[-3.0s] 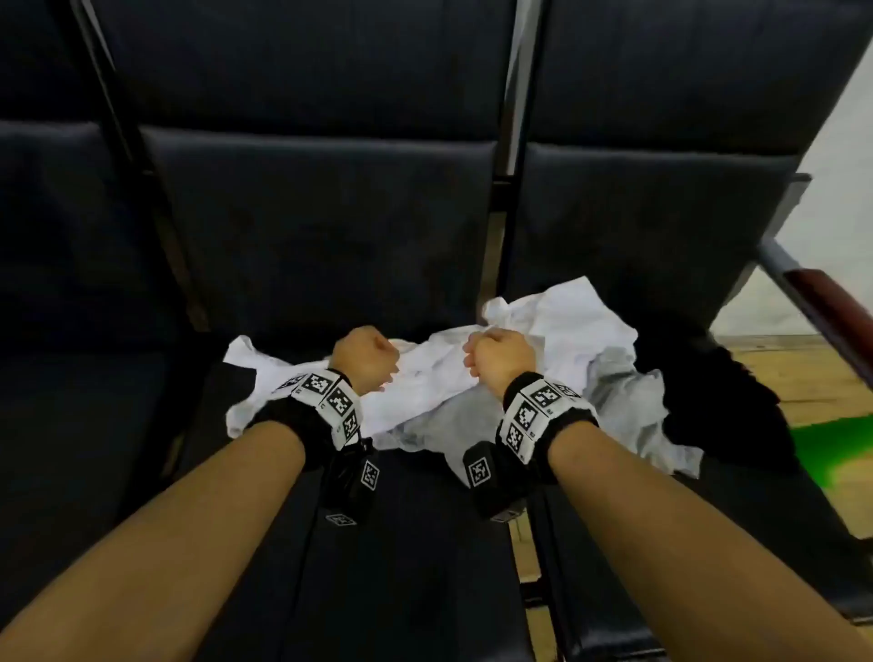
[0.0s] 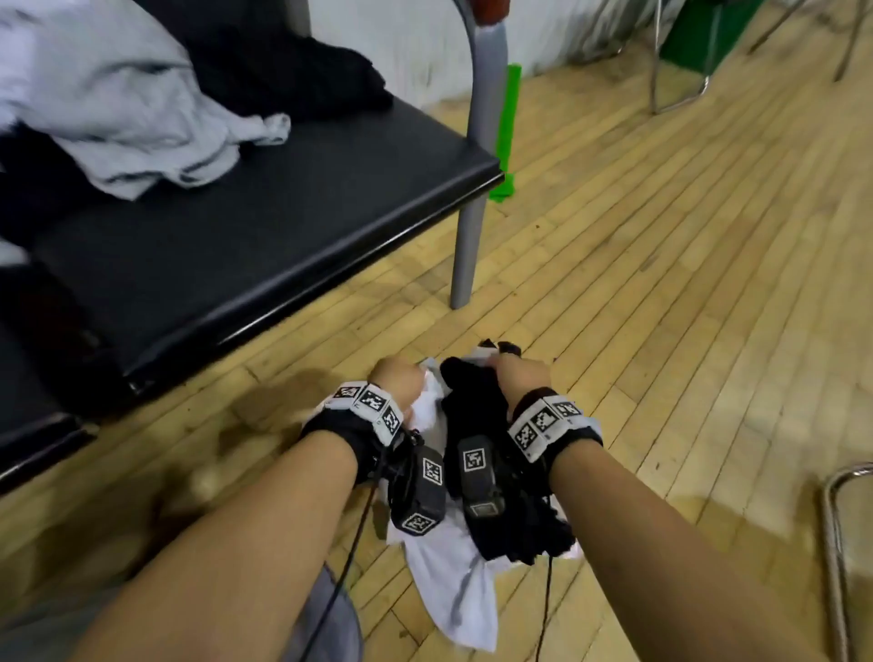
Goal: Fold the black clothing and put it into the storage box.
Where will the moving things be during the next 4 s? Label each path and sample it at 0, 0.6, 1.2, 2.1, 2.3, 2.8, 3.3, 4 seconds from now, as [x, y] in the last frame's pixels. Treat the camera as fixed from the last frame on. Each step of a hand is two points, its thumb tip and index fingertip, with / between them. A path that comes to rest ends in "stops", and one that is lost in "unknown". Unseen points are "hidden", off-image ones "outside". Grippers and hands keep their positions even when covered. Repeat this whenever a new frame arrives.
black shirt with white label: hidden [497, 369] [497, 369] [497, 369] [497, 369] [497, 369] [497, 369] [487, 399]
black and white clothes bundle: [471, 403] outside hidden outside stops
grey and white clothes bundle: [457, 573] [457, 573] [457, 573] [457, 573] [457, 573] [483, 446] [468, 439] [394, 451]
left hand: [419, 366]/[417, 371] outside unknown
right hand: [487, 361]/[490, 375] outside unknown

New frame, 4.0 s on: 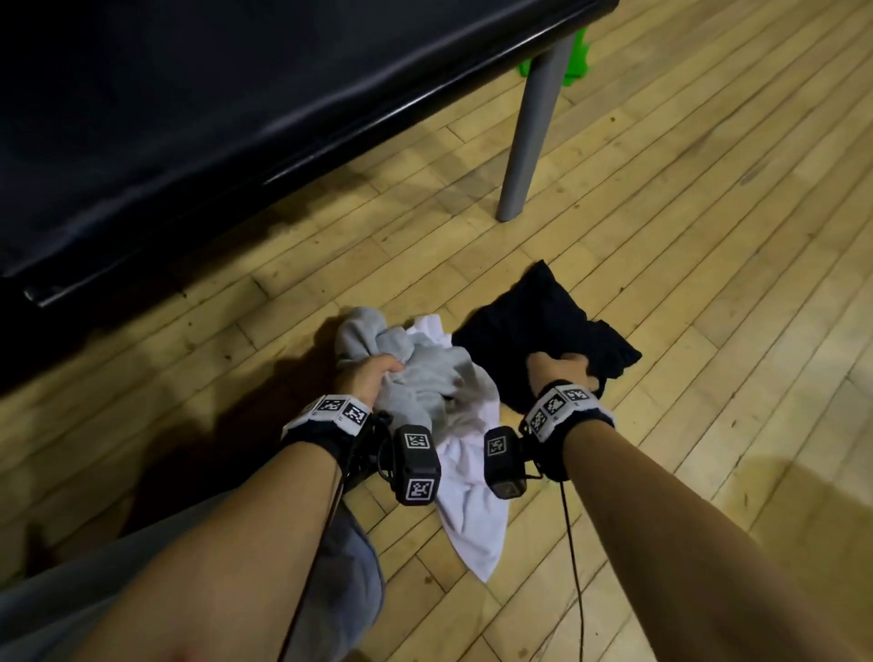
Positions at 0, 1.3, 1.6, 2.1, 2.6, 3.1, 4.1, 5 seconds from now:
black shirt with white label: [543, 334] hidden hidden outside hidden hidden outside outside
grey and white clothes bundle: [430, 396] hidden hidden hidden hidden hidden outside outside

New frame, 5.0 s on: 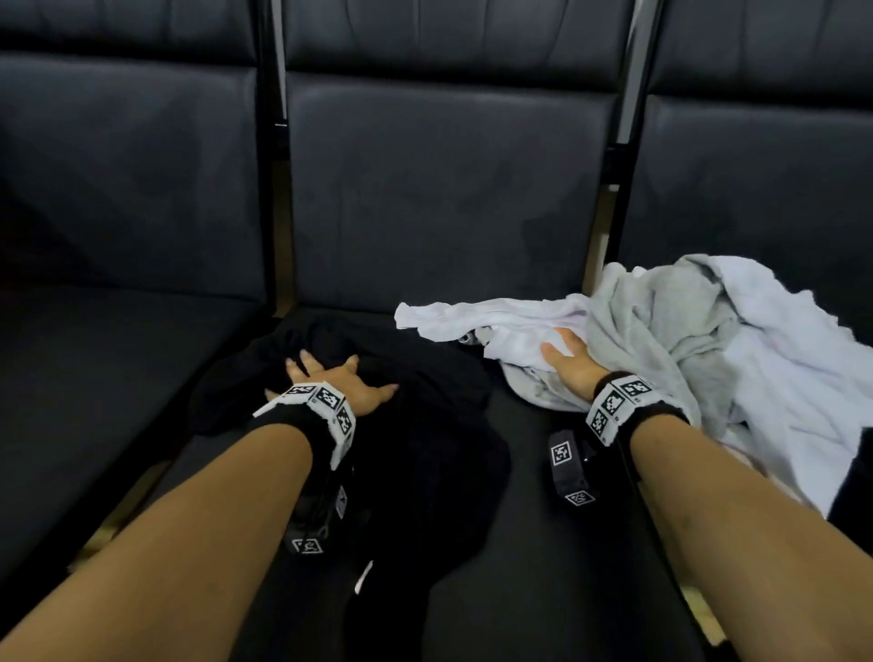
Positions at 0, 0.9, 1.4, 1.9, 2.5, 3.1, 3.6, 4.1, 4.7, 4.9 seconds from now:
black shirt with white label: [396, 423] [422, 441] [410, 452] [414, 494] [417, 504] [407, 521] [393, 558] [382, 542] [364, 392] [397, 353]
white sleeveless top: [511, 328] [581, 441] stops
left hand: [407, 388]/[357, 357] [427, 475]/[397, 434] [395, 521]/[368, 473] [309, 395]/[304, 426] [297, 420]/[306, 420] [307, 650]/[321, 560] outside/[325, 595] [270, 495]/[317, 466] [180, 332]/[213, 264] [188, 348]/[229, 279]
right hand: [545, 345]/[559, 329] [529, 436]/[524, 435] [444, 584]/[480, 510] [563, 413]/[569, 387] [524, 423]/[543, 425] [513, 475]/[510, 463] [501, 623]/[497, 582] [461, 534]/[443, 519] [541, 372]/[518, 302] [573, 366]/[560, 294]

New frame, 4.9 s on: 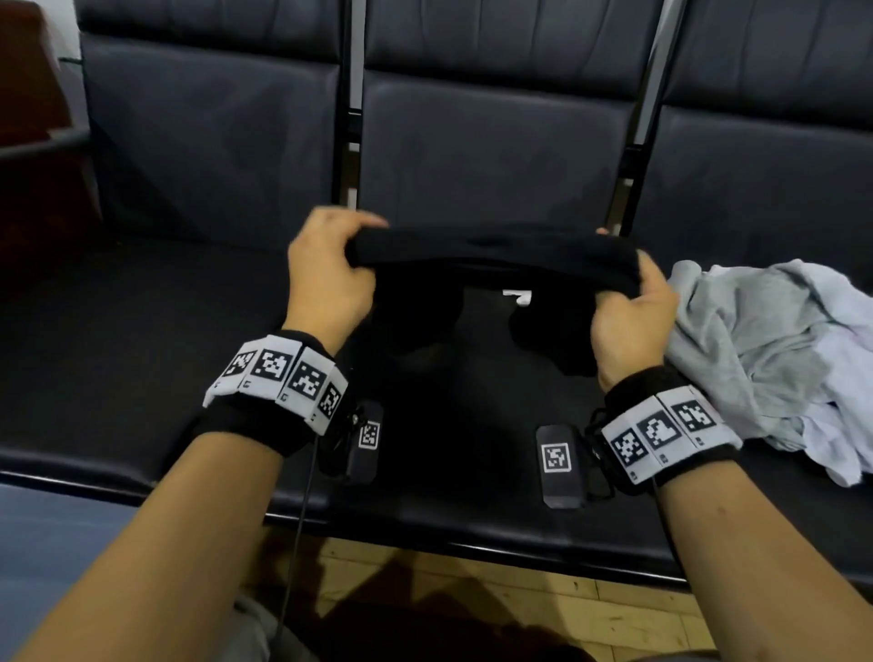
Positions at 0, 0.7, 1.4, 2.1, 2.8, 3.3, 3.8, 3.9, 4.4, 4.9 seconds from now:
black shirt with white label: [484, 273] [451, 387] [457, 375] [482, 401] [474, 386] [449, 378] [435, 378] [451, 362] [459, 210] outside
left hand: [352, 261]/[380, 218] [430, 386]/[407, 376] [363, 388]/[352, 373] [475, 340]/[440, 362] [415, 398]/[427, 343] [354, 314]/[379, 303] [319, 290]/[331, 294] [332, 275]/[339, 294] outside unknown
right hand: [597, 290]/[593, 240] [511, 446]/[490, 408] [564, 420]/[551, 363] [505, 400]/[515, 353] [530, 352]/[518, 319] [549, 366]/[544, 328] [573, 337]/[570, 355] [584, 318]/[573, 346] outside unknown

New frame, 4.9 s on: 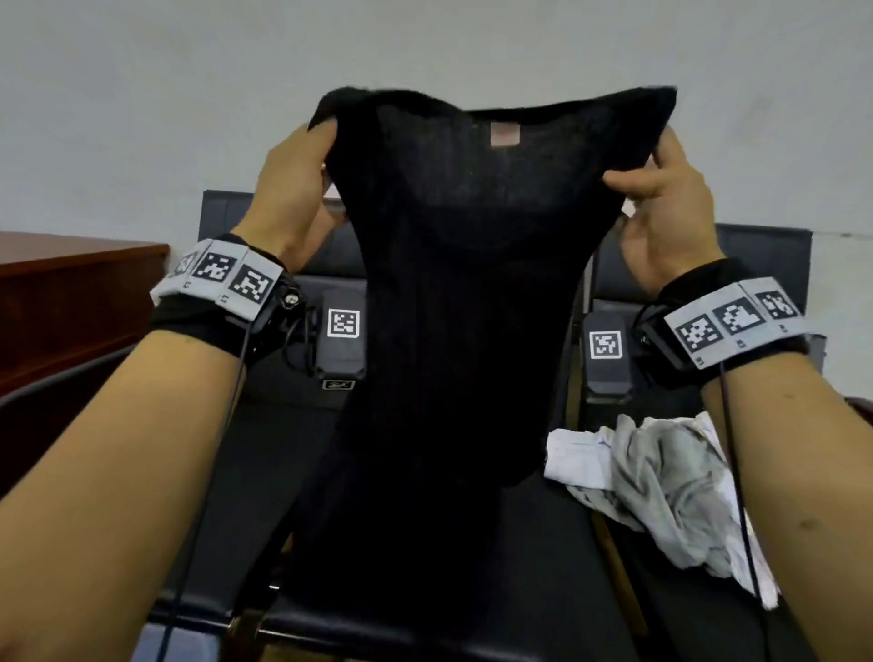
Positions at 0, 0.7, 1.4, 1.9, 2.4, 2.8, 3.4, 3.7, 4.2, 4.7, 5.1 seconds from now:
black shirt with white label: [457, 328] [463, 431] [455, 525] [440, 550] [455, 532] [474, 416] [480, 404] [468, 444] [447, 449] [449, 436] [452, 428]
left hand: [341, 126]/[364, 118] [357, 250]/[363, 256] [419, 416]/[411, 408] [378, 513]/[371, 508] [373, 431]/[377, 433] [351, 339]/[342, 343] [294, 286]/[297, 300] [336, 319]/[343, 326] [320, 338]/[329, 318] [302, 333]/[290, 319] [295, 310]/[292, 305]
right hand: [603, 189]/[615, 118] [553, 290]/[545, 284] [512, 436]/[522, 413] [496, 542]/[505, 526] [554, 427]/[554, 427] [656, 296]/[657, 297] [696, 298]/[697, 300] [648, 318]/[632, 304] [578, 351]/[575, 325] [627, 344]/[600, 318] [628, 339]/[626, 316]

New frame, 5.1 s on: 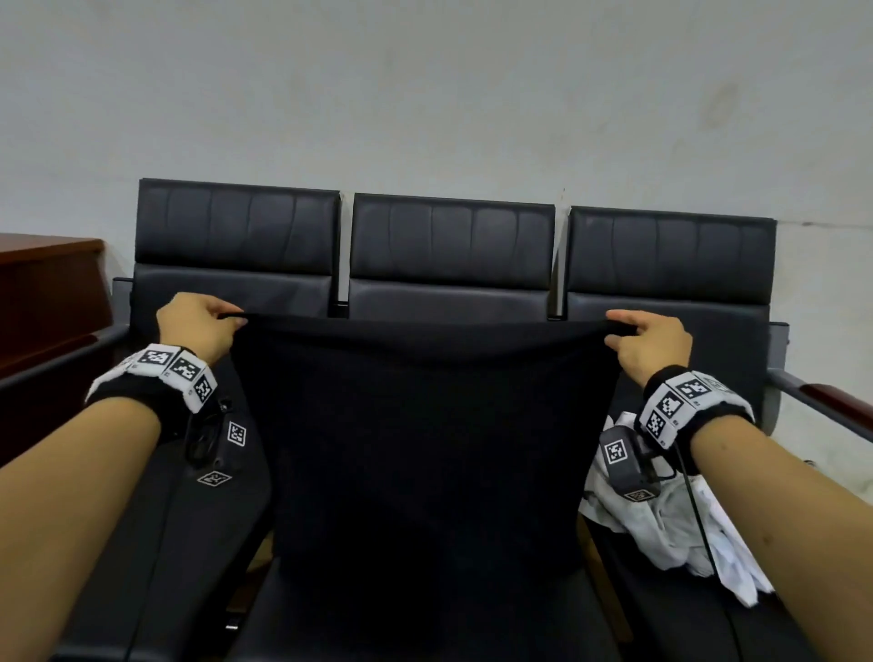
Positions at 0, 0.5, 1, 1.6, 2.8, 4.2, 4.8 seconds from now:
black shirt with white label: [426, 444] [415, 445] [422, 375] [417, 590] [409, 567] [419, 564] [418, 549]
left hand: [242, 317]/[239, 312] [259, 327]/[254, 336] [251, 284]/[255, 294] [251, 556]/[234, 558] [345, 527]/[340, 513] [354, 498]/[351, 484] [367, 477]/[366, 467]
right hand: [609, 339]/[607, 315] [580, 351]/[578, 348] [593, 328]/[585, 325] [616, 592]/[614, 575] [478, 527]/[471, 517] [486, 489]/[483, 486] [467, 470]/[469, 469]

